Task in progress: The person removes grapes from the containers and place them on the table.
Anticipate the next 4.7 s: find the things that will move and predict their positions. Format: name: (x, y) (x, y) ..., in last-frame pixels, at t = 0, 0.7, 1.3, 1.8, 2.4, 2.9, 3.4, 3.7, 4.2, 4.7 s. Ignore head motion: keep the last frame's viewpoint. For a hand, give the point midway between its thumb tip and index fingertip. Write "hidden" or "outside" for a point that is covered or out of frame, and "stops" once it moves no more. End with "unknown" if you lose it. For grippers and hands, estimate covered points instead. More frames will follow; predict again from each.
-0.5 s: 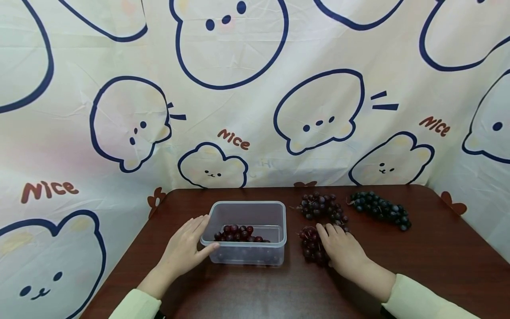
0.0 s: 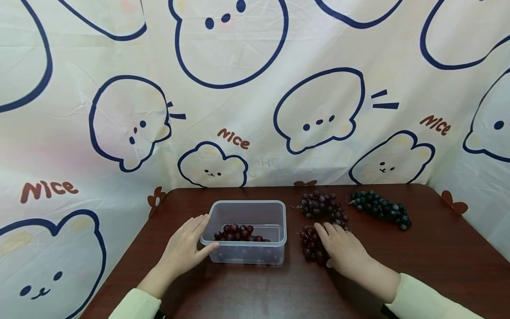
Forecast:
right hand: (316, 245) (308, 226) (295, 213) (281, 208) (256, 209) (240, 213) (232, 219) (229, 221) (227, 230) (226, 236)

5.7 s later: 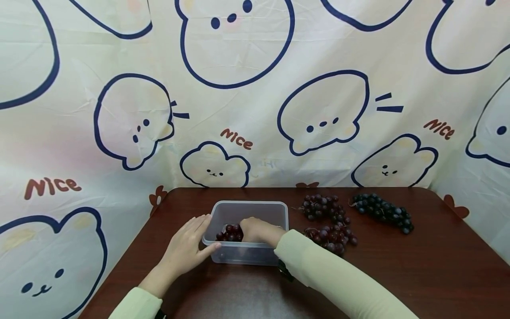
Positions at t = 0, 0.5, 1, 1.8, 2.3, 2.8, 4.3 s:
bunch of red grapes: (240, 237) (241, 237) (241, 234) (242, 228) (243, 222) (243, 216) (249, 209)
right hand: (237, 243) (237, 242) (237, 235) (240, 225) (240, 219) (241, 213) (241, 202)

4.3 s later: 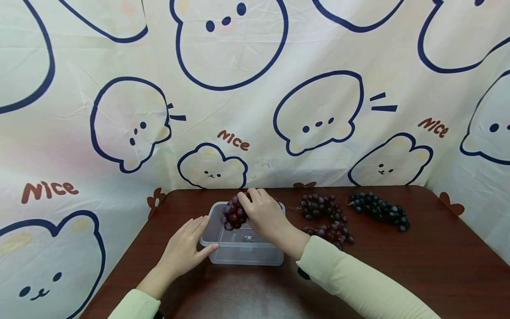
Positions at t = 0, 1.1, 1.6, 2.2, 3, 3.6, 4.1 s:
bunch of red grapes: (245, 209) (258, 206) (267, 203) (282, 198) (313, 193) (340, 194) (364, 196)
right hand: (238, 202) (243, 196) (251, 194) (267, 186) (299, 182) (330, 183) (354, 186)

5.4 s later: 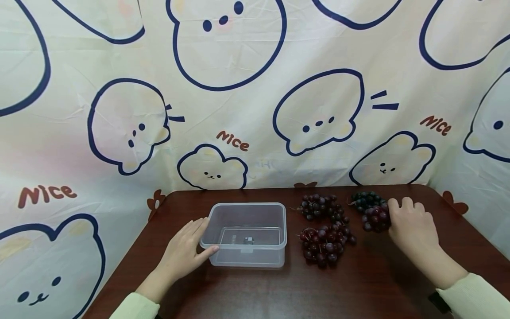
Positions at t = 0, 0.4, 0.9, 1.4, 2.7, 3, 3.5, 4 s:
bunch of red grapes: (389, 218) (390, 223) (391, 230) (391, 232) (391, 236) (391, 238) (389, 241) (388, 243)
right hand: (394, 217) (398, 225) (396, 231) (394, 237) (387, 242) (387, 239) (384, 241) (381, 243)

